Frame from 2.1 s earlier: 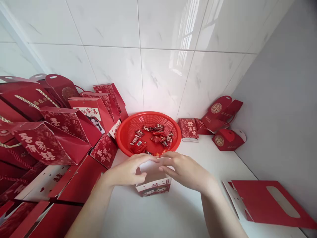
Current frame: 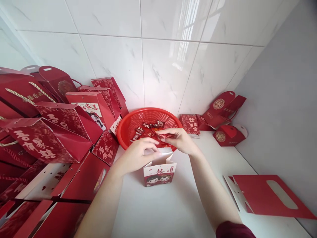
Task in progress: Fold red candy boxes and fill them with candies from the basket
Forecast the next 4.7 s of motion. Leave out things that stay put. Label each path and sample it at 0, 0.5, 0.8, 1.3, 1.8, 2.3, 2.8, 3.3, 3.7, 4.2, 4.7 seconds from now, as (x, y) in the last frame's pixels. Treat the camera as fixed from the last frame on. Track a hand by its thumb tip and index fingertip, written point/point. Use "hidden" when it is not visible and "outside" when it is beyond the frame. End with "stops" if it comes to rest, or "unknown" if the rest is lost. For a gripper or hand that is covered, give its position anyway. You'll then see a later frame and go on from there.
red and white candy box with cartoon couple: (159, 171) (160, 168) (160, 168) (160, 168) (160, 169) (156, 171) (155, 175) (155, 172) (154, 169) (156, 167) (158, 179)
red candy packet with gold print: (159, 138) (154, 131) (157, 132) (158, 138) (169, 138) (165, 162) (169, 195) (167, 202) (160, 187) (157, 177) (156, 185)
left hand: (161, 152)/(161, 155) (148, 131)/(152, 134) (150, 133)/(154, 138) (151, 138)/(147, 148) (159, 160)/(160, 149) (158, 153)/(151, 158) (152, 158)/(149, 162) (152, 160)/(150, 162) (153, 158)/(150, 162) (154, 158)/(150, 161) (158, 166)/(152, 168)
right hand: (164, 139)/(157, 132) (160, 147)/(159, 121) (161, 138)/(159, 149) (163, 142)/(160, 138) (174, 143)/(175, 138) (172, 169)/(166, 164) (185, 191)/(170, 197) (180, 201)/(169, 195) (177, 186)/(162, 179) (176, 180)/(161, 174) (182, 199)/(168, 198)

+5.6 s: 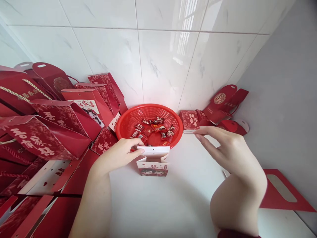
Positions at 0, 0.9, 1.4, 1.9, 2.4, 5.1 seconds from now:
red and white candy box with cartoon couple: (153, 163) (153, 164) (153, 164) (154, 164) (156, 166) (157, 177)
left hand: (144, 148)/(141, 153) (142, 152)/(131, 157) (142, 152)/(132, 158) (143, 153)/(132, 158) (144, 156)/(134, 162) (146, 172)/(138, 175)
right hand: (201, 138)/(196, 135) (161, 139)/(164, 136) (160, 139)/(156, 137) (159, 133)/(152, 131) (160, 133)/(154, 131) unknown

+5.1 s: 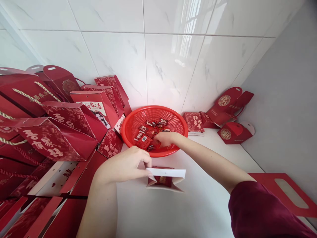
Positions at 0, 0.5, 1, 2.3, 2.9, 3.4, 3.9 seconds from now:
red and white candy box with cartoon couple: (165, 179) (165, 164) (171, 173) (169, 168) (167, 170) (168, 172) (170, 173)
small orange-red wrapped candy: hidden (172, 137) (178, 162) (167, 170) hidden hidden hidden
red candy packet with white patterned ends: hidden hidden hidden (147, 141) hidden hidden (141, 133)
left hand: (155, 174)/(147, 176) (157, 163)/(148, 167) (166, 184)/(170, 172) (161, 177)/(163, 159) (167, 181)/(163, 163) (167, 182)/(165, 161) (166, 181)/(164, 159)

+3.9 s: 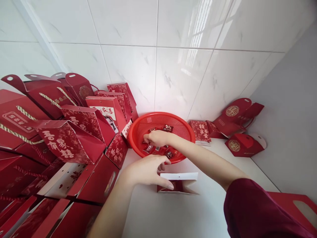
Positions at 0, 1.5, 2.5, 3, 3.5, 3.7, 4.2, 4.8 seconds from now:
red and white candy box with cartoon couple: (177, 183) (183, 177) (183, 177) (179, 177) (184, 187) (183, 186) (176, 180) (173, 185)
red candy packet with white patterned ends: (148, 138) (177, 149) (177, 150) (189, 142) (201, 150) (203, 151) (172, 177) hidden
left hand: (174, 192)/(172, 167) (173, 147)/(163, 155) (169, 146)/(165, 156) (174, 168)/(177, 170) (175, 197)/(183, 177) (174, 198)/(182, 177) (167, 176)/(170, 171) (167, 182)/(164, 179)
right hand: (152, 143)/(149, 143) (179, 154)/(178, 146) (179, 158)/(178, 147) (191, 147)/(192, 142) (213, 154)/(208, 153) (218, 159)/(211, 156) (189, 170)/(183, 172) (180, 175)/(176, 167)

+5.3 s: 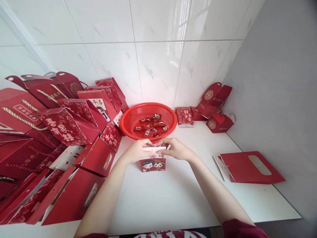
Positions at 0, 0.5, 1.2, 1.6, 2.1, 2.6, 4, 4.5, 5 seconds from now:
red and white candy box with cartoon couple: (153, 159) (152, 164) (153, 163) (149, 161) hidden hidden hidden (70, 143) (70, 143)
left hand: (157, 153)/(154, 147) (143, 150)/(145, 146) (144, 151)/(138, 161) (140, 154)/(139, 156) unknown
right hand: (159, 153)/(157, 148) (161, 154)/(158, 149) (164, 157)/(156, 155) (163, 157)/(161, 144) (162, 162)/(157, 151) (162, 161)/(156, 151) (162, 160)/(156, 151) (165, 155)/(160, 146) (239, 155)/(244, 150)

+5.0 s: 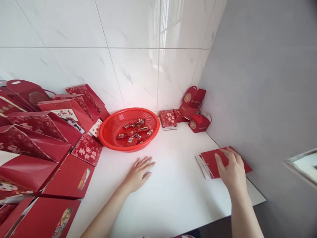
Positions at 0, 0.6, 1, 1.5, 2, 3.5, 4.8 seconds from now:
plain red candy box with oval window: (221, 163) (210, 157) (157, 182) (147, 180) (148, 175) (147, 173) (145, 169)
left hand: (151, 173)/(156, 163) (150, 172)/(154, 162) (142, 178)/(147, 161) (131, 183)/(137, 182) (141, 176)/(145, 174) (147, 197)/(147, 159) (134, 176)/(141, 171)
right hand: (215, 156)/(220, 150) (212, 159)/(211, 154) (154, 170)/(152, 172) (143, 171)/(141, 172) (149, 175)/(146, 174) (152, 175)/(147, 169) (151, 175)/(148, 165)

